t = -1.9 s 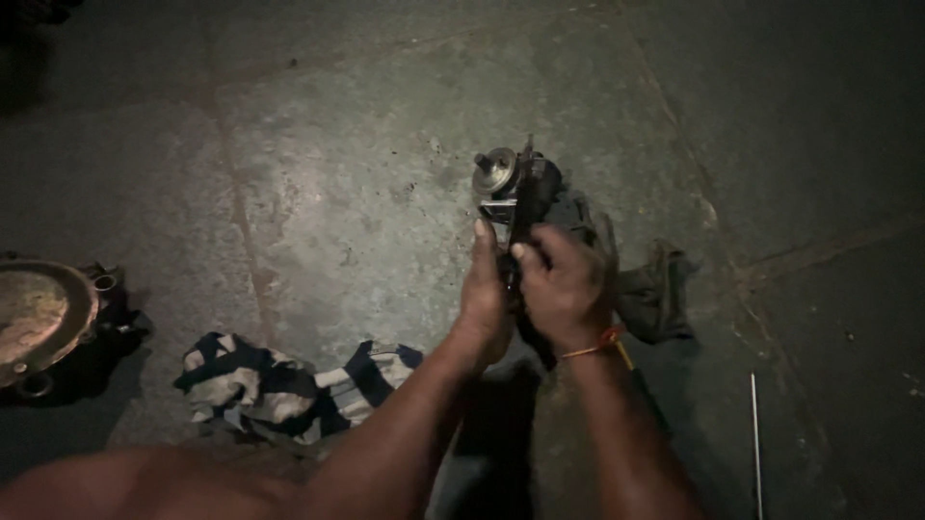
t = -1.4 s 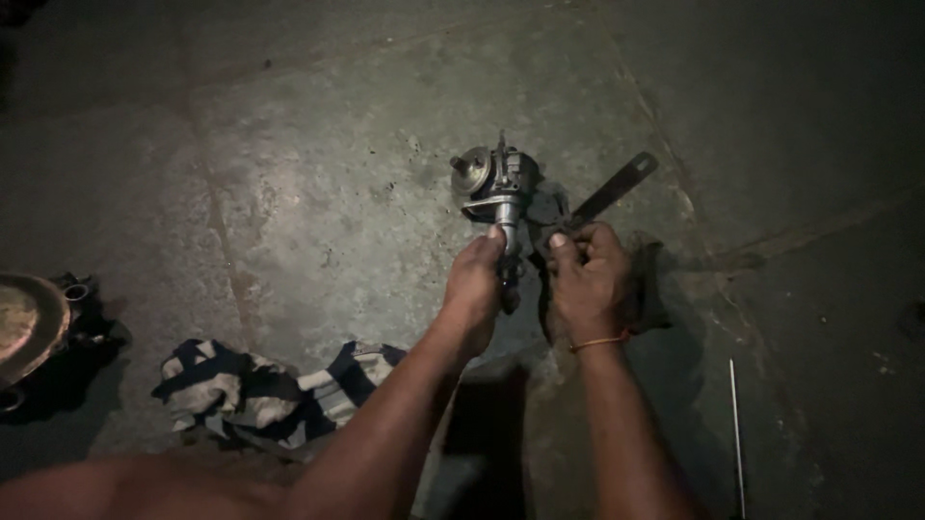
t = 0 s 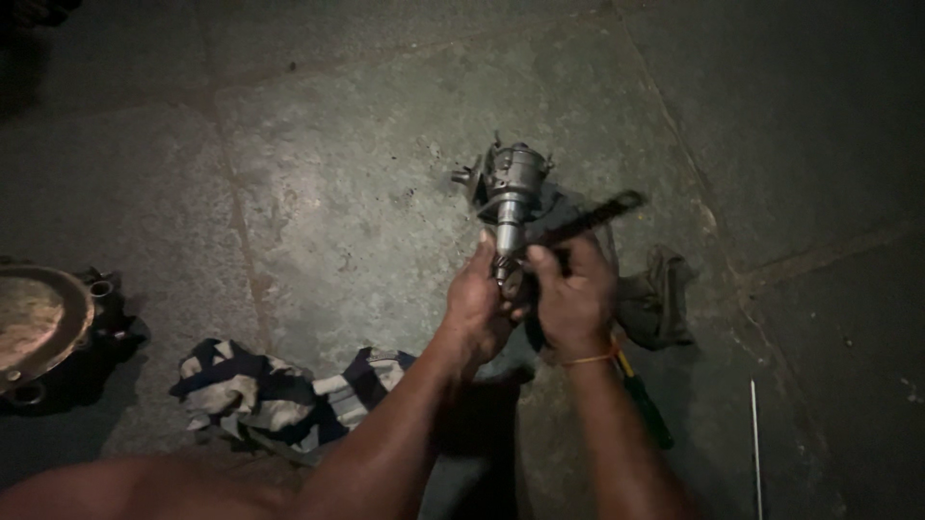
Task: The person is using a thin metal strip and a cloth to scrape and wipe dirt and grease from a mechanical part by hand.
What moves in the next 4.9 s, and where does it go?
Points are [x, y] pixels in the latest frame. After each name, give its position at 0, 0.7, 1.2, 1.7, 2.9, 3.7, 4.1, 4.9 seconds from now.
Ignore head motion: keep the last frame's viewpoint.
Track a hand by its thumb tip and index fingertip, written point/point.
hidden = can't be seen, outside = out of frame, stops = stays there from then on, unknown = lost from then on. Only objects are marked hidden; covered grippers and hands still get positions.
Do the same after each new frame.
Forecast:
metal ignition distributor: [510, 191] [512, 189] [507, 189] [508, 183] [541, 198] stops
thin metal strip: [575, 227] [565, 218] [602, 217] [623, 212] [572, 223] [557, 216] [543, 212] [554, 216]
left hand: [481, 233]/[511, 260] [485, 230]/[510, 260] [480, 232]/[521, 248] [501, 209]/[505, 242] [504, 238]/[525, 256] stops
right hand: [535, 246]/[540, 234] [524, 244]/[527, 239] [557, 253]/[560, 259] [569, 242]/[573, 256] [539, 253]/[542, 243] [531, 250]/[535, 242] stops

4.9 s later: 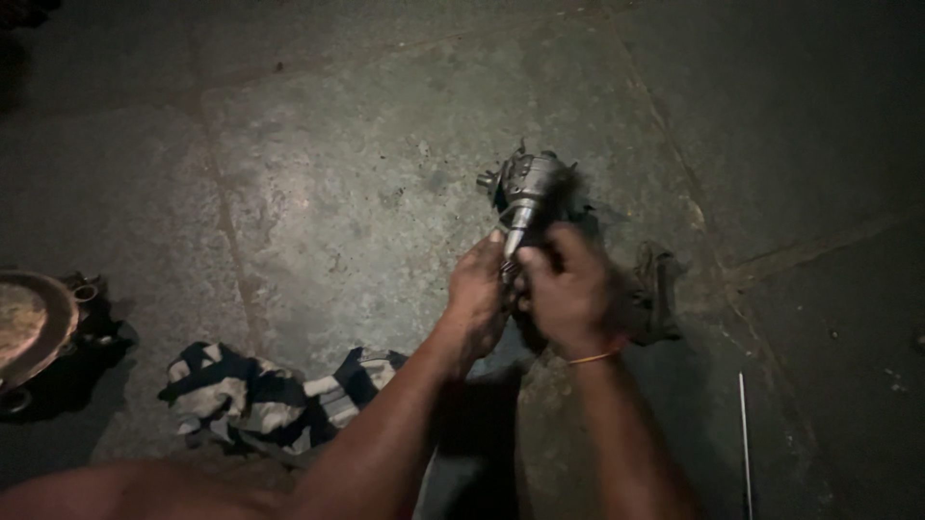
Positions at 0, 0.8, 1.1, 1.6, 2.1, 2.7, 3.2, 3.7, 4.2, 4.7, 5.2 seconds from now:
metal ignition distributor: [528, 192] [537, 192] [543, 192] [546, 198] [569, 219] [481, 177] [478, 210] [497, 242] [473, 235] [468, 223] [464, 223]
thin metal strip: [546, 212] [610, 213] [583, 221] [614, 234] [656, 253] [523, 301] [510, 355] stops
greasy brown cloth: [643, 293] [643, 293] [643, 293] [643, 293] [643, 293] [643, 293] [625, 287] [727, 306] [612, 303] [548, 271] [555, 271]
green and yellow screwdriver: hidden hidden hidden [628, 374] [628, 374] [628, 374] [628, 374] [674, 420] [681, 414] stops
left hand: [497, 232]/[517, 250] [532, 243]/[534, 266] [510, 243]/[524, 264] [502, 249]/[526, 262] [515, 255]/[533, 269] [484, 221]/[502, 232] [513, 253]/[518, 266] [521, 246]/[469, 164] [470, 255]/[424, 196] [471, 247]/[425, 192] [468, 246]/[431, 195]
right hand: [522, 249]/[530, 243] [565, 247]/[574, 244] [548, 252]/[563, 250] [558, 254]/[568, 243] [606, 254]/[612, 247] [528, 321]/[529, 322] [634, 304]/[659, 278] [757, 282]/[748, 286] [647, 273]/[663, 275] [525, 274]/[533, 246] [520, 276]/[543, 254]

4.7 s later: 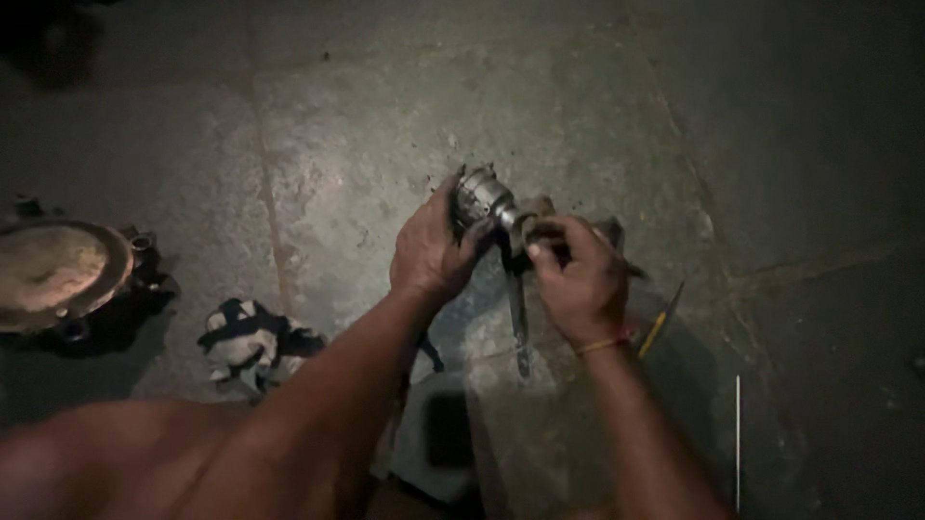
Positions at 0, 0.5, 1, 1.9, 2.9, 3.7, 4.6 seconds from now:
greasy brown cloth: [556, 231] [576, 234] [596, 232] [596, 225] [563, 238] [516, 194] [548, 284]
right hand: [535, 250]/[545, 225] [530, 253]/[553, 234] [540, 240]/[549, 240] [519, 257]/[530, 235] [584, 208]/[570, 207] [511, 207]/[525, 205] [525, 223]/[533, 231]

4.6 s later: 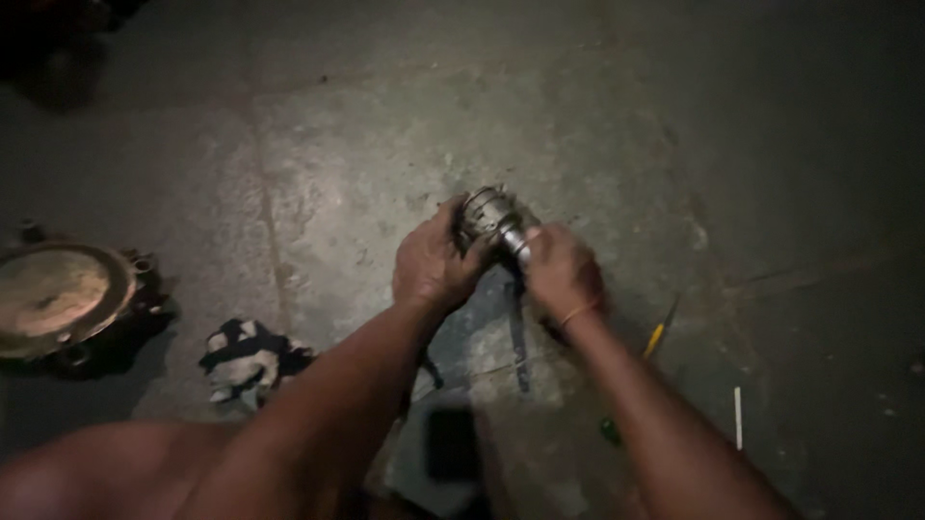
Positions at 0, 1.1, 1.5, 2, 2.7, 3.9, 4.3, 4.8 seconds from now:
metal ignition distributor: [494, 220] [487, 221] [502, 230] [468, 214] [469, 238] [469, 232] [510, 237] [512, 238]
greasy brown cloth: [551, 296] [522, 223] [548, 320] [463, 186] [472, 198] [477, 192] [597, 293] [683, 283]
left hand: [493, 238]/[462, 197] [498, 241]/[467, 199] [501, 240]/[468, 188] [480, 221]/[466, 189] [483, 244]/[461, 202] [492, 248]/[466, 194] [504, 260]/[482, 203] [511, 265]/[486, 203]
right hand: [526, 235]/[534, 243] [510, 254]/[530, 243] [537, 244]/[523, 271] [456, 220]/[480, 167] [456, 261]/[489, 191] [478, 251]/[498, 190] [621, 301]/[624, 272] [498, 363]/[537, 359]

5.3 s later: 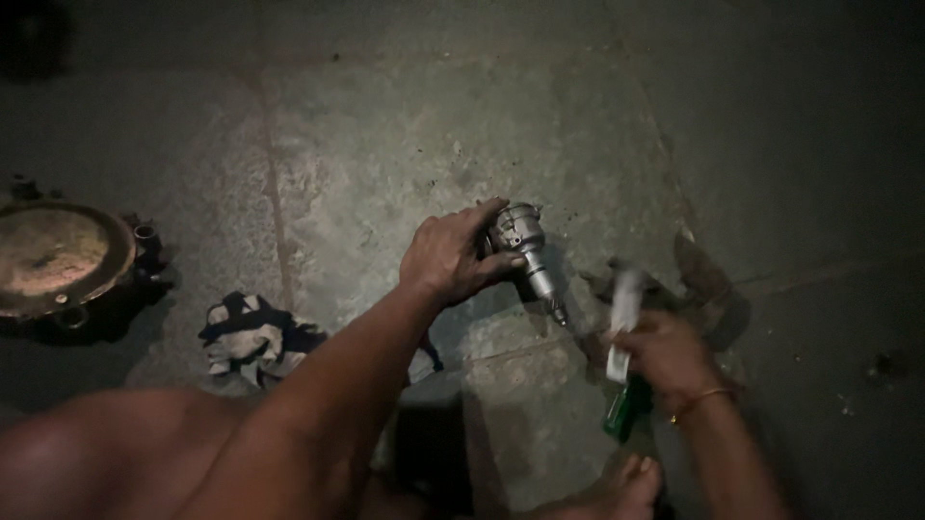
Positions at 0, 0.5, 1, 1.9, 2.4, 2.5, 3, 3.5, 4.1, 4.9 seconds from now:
thin metal strip: [624, 324] [586, 169] [568, 141] [609, 175] [616, 226] [619, 235] [620, 209] [622, 222] [601, 251] [649, 260]
left hand: [524, 266]/[502, 203] [527, 266]/[499, 198] [525, 264]/[501, 197] [524, 260]/[499, 193] [526, 264]/[503, 194] [525, 262]/[502, 194] [503, 213]/[500, 210] stops
right hand: [609, 336]/[610, 328] [552, 197]/[555, 188] [536, 201]/[545, 194] [554, 213]/[561, 216] [560, 243]/[571, 236] [566, 249]/[576, 245] [583, 226]/[588, 225] [577, 238]/[579, 233] [557, 257]/[561, 252] [604, 259]/[597, 263]

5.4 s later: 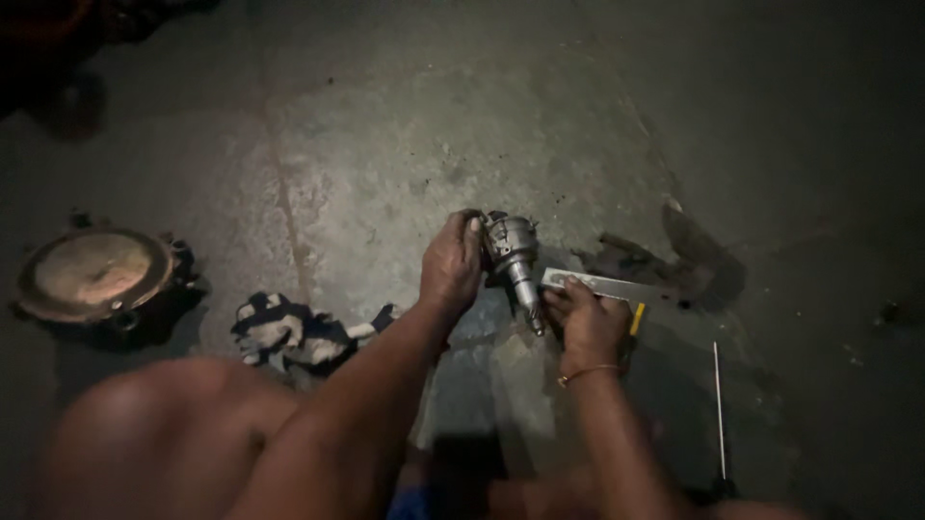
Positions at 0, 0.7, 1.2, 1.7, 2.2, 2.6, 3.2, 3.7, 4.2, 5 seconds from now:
metal ignition distributor: [513, 250] [502, 245] [495, 241] stops
thin metal strip: [610, 287] [636, 281] [615, 253] [578, 192] [542, 181] [553, 174] [557, 239] [550, 246] [552, 230] [555, 215]
left hand: [478, 224]/[474, 212] [494, 283]/[460, 216] stops
right hand: [572, 283]/[571, 281] [597, 259]/[588, 260] [573, 251]/[594, 246] [542, 208]/[552, 205] [521, 196]/[536, 193] [506, 199]/[519, 200] [513, 237]/[537, 238] [500, 242]/[516, 241] [512, 237]/[526, 233] [510, 217]/[520, 218]

